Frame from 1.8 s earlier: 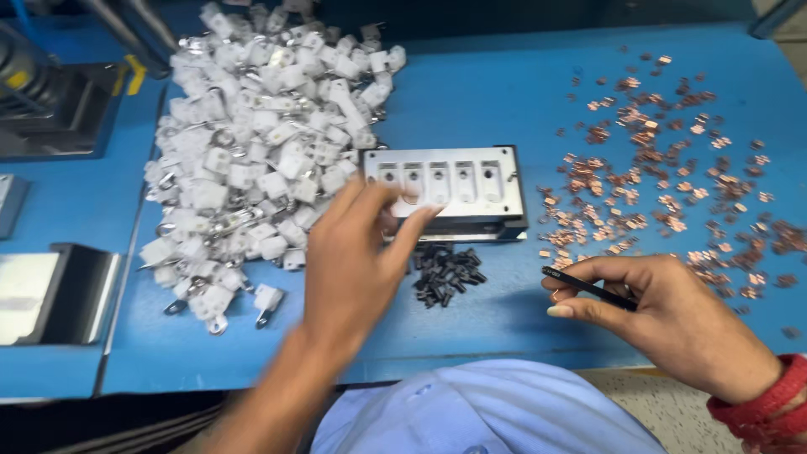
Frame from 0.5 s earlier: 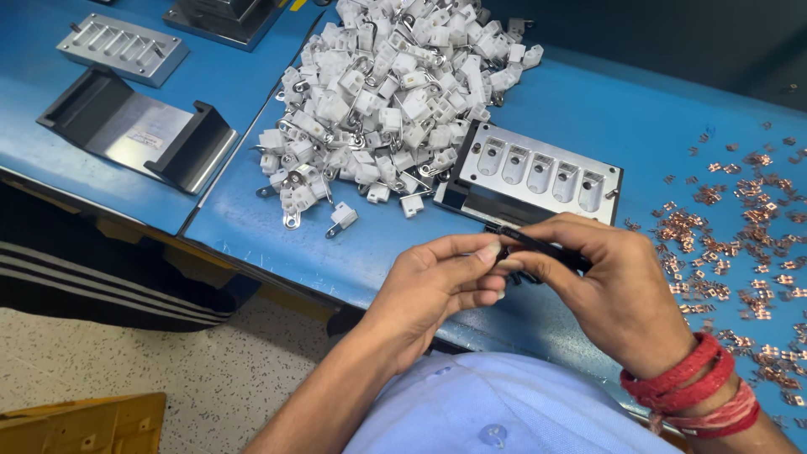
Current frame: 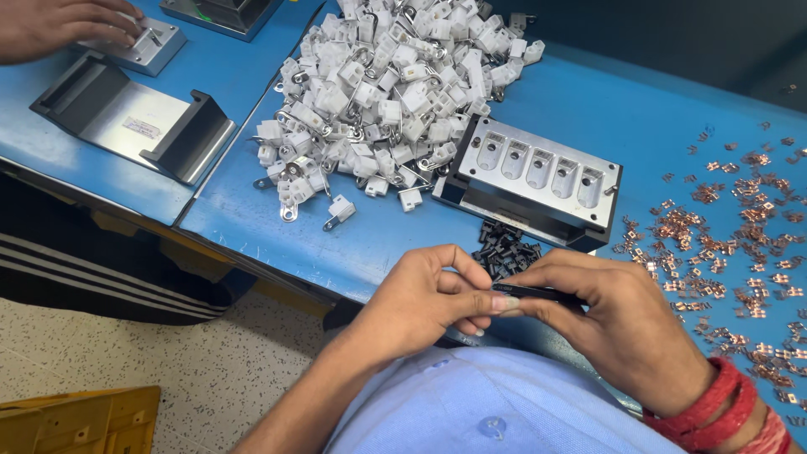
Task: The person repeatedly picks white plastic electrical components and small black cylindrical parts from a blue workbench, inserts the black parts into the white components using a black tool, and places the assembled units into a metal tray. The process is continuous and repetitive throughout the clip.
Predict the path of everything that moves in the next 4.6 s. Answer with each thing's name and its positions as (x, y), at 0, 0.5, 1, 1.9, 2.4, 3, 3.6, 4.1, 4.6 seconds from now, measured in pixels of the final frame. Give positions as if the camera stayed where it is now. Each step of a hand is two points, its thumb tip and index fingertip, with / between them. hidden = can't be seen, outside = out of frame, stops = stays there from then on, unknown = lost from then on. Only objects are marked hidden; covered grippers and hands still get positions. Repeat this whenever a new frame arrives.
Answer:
black tweezers: (540, 294) (552, 273) (565, 239) (581, 327) (671, 345) (680, 328) (616, 285) (636, 252) (726, 218)
white plastic component: (410, 199) (416, 215) (448, 223) (538, 288) (584, 321) (611, 317) (526, 252) (510, 237) (499, 131)
small black cylindrical part: (506, 264) (504, 277) (509, 248) (540, 324) (622, 323) hidden hidden hidden hidden
left hand: (499, 298)/(487, 290) (432, 216)/(417, 198) (476, 232)/(449, 202) (513, 342)/(512, 318) (595, 352)/(600, 324) (601, 352)/(683, 292) (558, 278)/(545, 256) (529, 252)/(534, 229) (514, 152)/(504, 119)
right hand: (522, 313)/(514, 283) (502, 293)/(515, 281) (526, 265)/(527, 248) (545, 335)/(558, 324) (626, 338)/(630, 332) (605, 342)/(630, 338) (597, 282)/(574, 270) (612, 257)/(617, 235) (714, 208)/(710, 196)

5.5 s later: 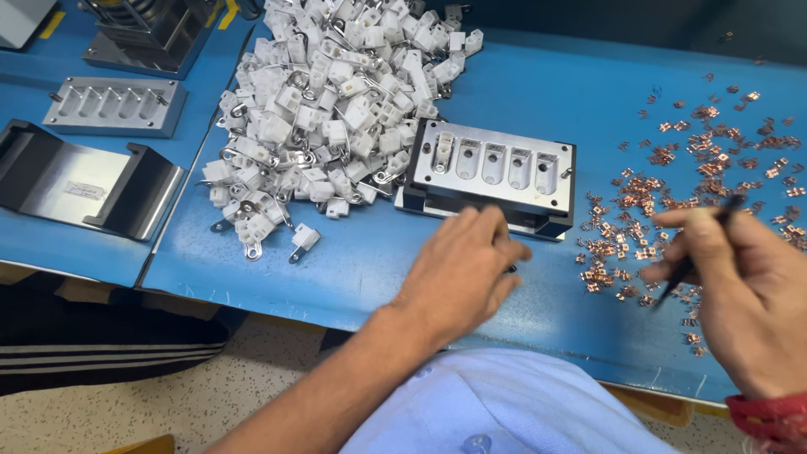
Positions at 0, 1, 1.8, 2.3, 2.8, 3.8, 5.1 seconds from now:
black tweezers: (696, 253) (591, 241) (506, 238) (482, 255) (509, 263) (652, 205) (617, 175)
white plastic component: (304, 238) (304, 238) (304, 238) (316, 246) (451, 245) (453, 141) (461, 157)
small black cylindrical part: hidden (483, 229) (443, 254) (427, 270) (485, 248) hidden hidden
left hand: (513, 279)/(516, 255) (459, 215)/(476, 220) (422, 246)/(422, 249) (337, 239)/(319, 227) (473, 258)/(470, 230) (476, 150)/(460, 113) (508, 241)/(506, 239)
right hand: (693, 221)/(664, 219) (539, 249)/(539, 230) (459, 264)/(456, 243) (441, 284)/(440, 271) (499, 264)/(495, 253) (632, 211)/(644, 193) (590, 193)/(605, 192)

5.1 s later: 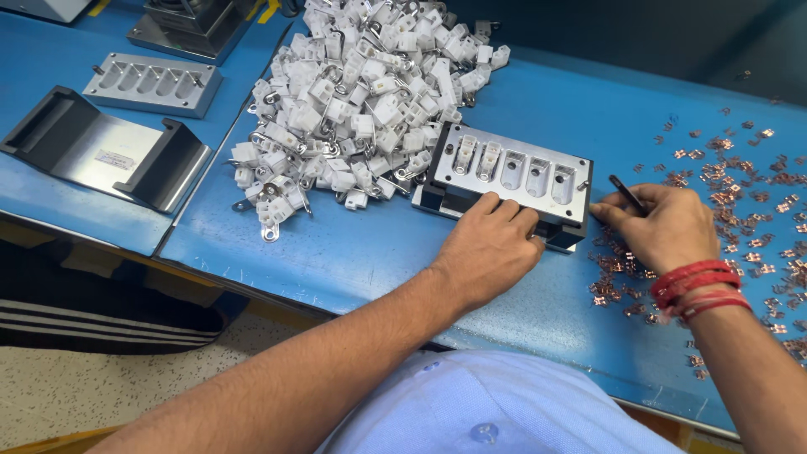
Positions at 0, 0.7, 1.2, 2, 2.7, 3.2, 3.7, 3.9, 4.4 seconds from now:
black tweezers: (630, 197) (645, 236) (610, 235) (535, 265) (521, 257) (532, 278) (580, 267) (657, 245) (737, 242)
white plastic component: hidden hidden hidden (278, 204) (377, 234) (477, 251) (487, 256) (496, 220) (510, 169)
small black cylindrical part: hidden (550, 204) (538, 204) (486, 268) (468, 264) (502, 254) hidden hidden hidden
left hand: (520, 249)/(518, 248) (530, 192)/(543, 210) (522, 196)/(536, 217) (299, 218)/(274, 177) (403, 228)/(378, 220) (496, 264)/(493, 236) (497, 281)/(501, 251) (489, 243)/(510, 213) (517, 171)/(509, 127)
right hand: (603, 212)/(617, 213) (581, 220)/(602, 192) (560, 209)/(577, 175) (496, 285)/(494, 265) (479, 276)/(487, 259) (516, 274)/(514, 262) (550, 264)/(559, 235) (599, 248)/(617, 221) (710, 236)/(709, 223)

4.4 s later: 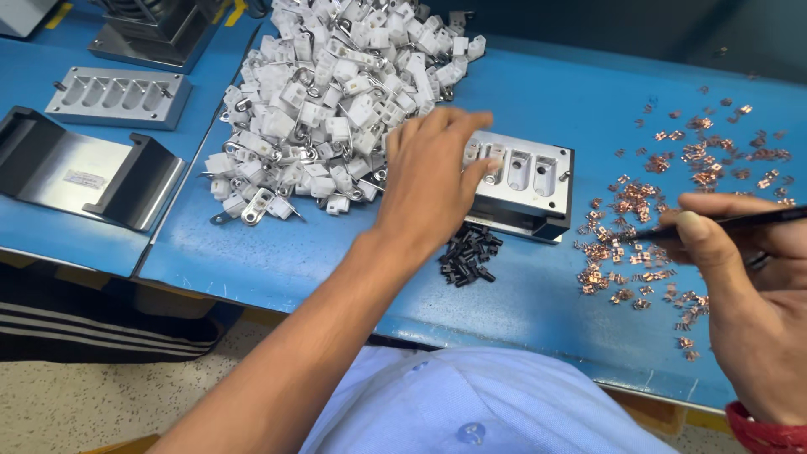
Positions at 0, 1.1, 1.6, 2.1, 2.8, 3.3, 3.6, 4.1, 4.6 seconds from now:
black tweezers: (716, 226) (625, 290) (606, 277) (566, 254) (586, 265) (610, 259) (537, 257) (530, 268) (515, 237)
white plastic component: (352, 269) (352, 269) (352, 269) (352, 269) (352, 269) (352, 269) (352, 269) (356, 268) (450, 279)
small black cylindrical part: hidden hidden hidden hidden hidden (466, 286) (474, 286) (488, 286) hidden
left hand: (495, 165)/(484, 120) (483, 261)/(486, 256) (476, 278)/(465, 282) (472, 281)/(460, 286) (468, 280)/(456, 286) (464, 273)/(463, 277) (473, 269)/(474, 271) (384, 276)/(362, 230) (459, 320)/(480, 251)
right hand: (688, 221)/(688, 207) (582, 308)/(616, 296) (563, 291)/(577, 266) (527, 274)/(544, 256) (550, 284)/(565, 254) (563, 275)/(565, 257) (494, 292)/(504, 270) (477, 311)/(501, 291) (463, 286)/(486, 273)

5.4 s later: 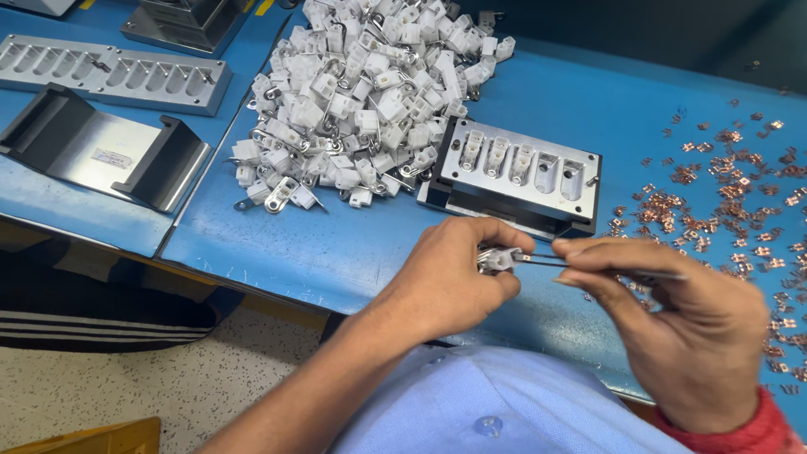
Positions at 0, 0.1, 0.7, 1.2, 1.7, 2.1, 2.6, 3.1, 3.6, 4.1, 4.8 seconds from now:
black tweezers: (603, 267) (657, 257) (674, 259) (550, 258) (617, 244) (638, 195) (612, 202) (597, 213) (562, 193) (655, 235) (679, 193)
white plastic component: (499, 260) (511, 245) (547, 166) stops
white plastic component: hidden hidden hidden hidden hidden hidden hidden (394, 108) (500, 206) (506, 225) (517, 220)
small black cylindrical part: hidden hidden hidden hidden (517, 203) (556, 180) (545, 187) (532, 200) hidden hidden hidden
left hand: (506, 284)/(518, 249) (519, 259)/(537, 230) (508, 213)/(507, 184) (510, 245)/(515, 234) (509, 188)/(513, 214) (538, 174)/(557, 192) (524, 188)/(533, 191) (407, 121)/(381, 98) (519, 215)/(534, 176) (516, 249)/(520, 218) (526, 257)/(538, 194)
right hand: (574, 276)/(580, 253) (609, 264)/(618, 243) (661, 237)/(637, 228) (518, 270)/(535, 245) (556, 246)/(564, 226) (571, 182)/(582, 161) (540, 206)/(549, 183) (545, 219)/(546, 200) (536, 210)/(528, 210) (627, 244)/(622, 229) (617, 217)/(608, 192)

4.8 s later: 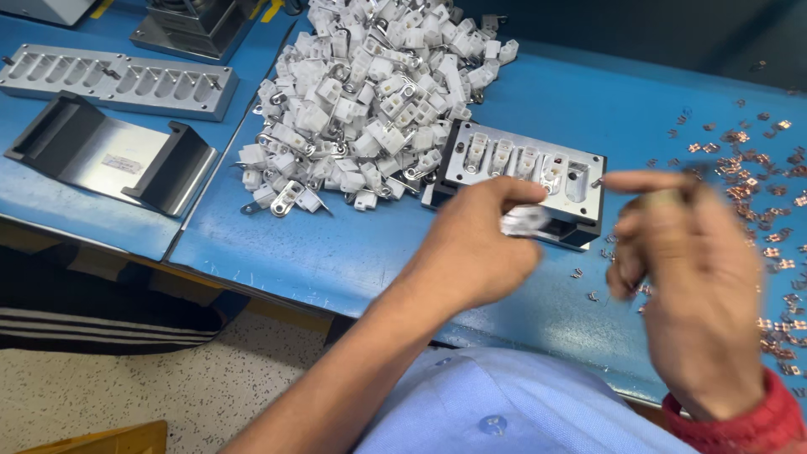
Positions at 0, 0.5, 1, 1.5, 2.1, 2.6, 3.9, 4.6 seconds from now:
black tweezers: (687, 192) (613, 175) (577, 283) (559, 293) (566, 299) (563, 292) (531, 281) (545, 280)
five-slot metal tray: (525, 169) (525, 169) (529, 163) (116, 107) (78, 131) hidden hidden hidden
five-slot metal tray: (173, 88) (173, 88) (173, 88) (173, 88) (173, 88) (173, 88) (173, 88) (191, 68)
white plastic component: (525, 221) (581, 169) (579, 176) (579, 176) (579, 176) hidden hidden hidden
left hand: (533, 256)/(545, 195) (565, 239)/(569, 137) (527, 173)/(526, 183) (90, 117)/(109, 115) (79, 183)/(61, 170) (178, 176)/(149, 180) (187, 171)/(145, 170) (202, 105)/(226, 34)
right hand: (625, 216)/(616, 192) (571, 185)/(599, 152) (543, 288)/(536, 273) (536, 296)/(533, 288) (540, 295)/(545, 283) (538, 287)/(546, 277) (516, 270)/(526, 268) (536, 286)/(539, 281)

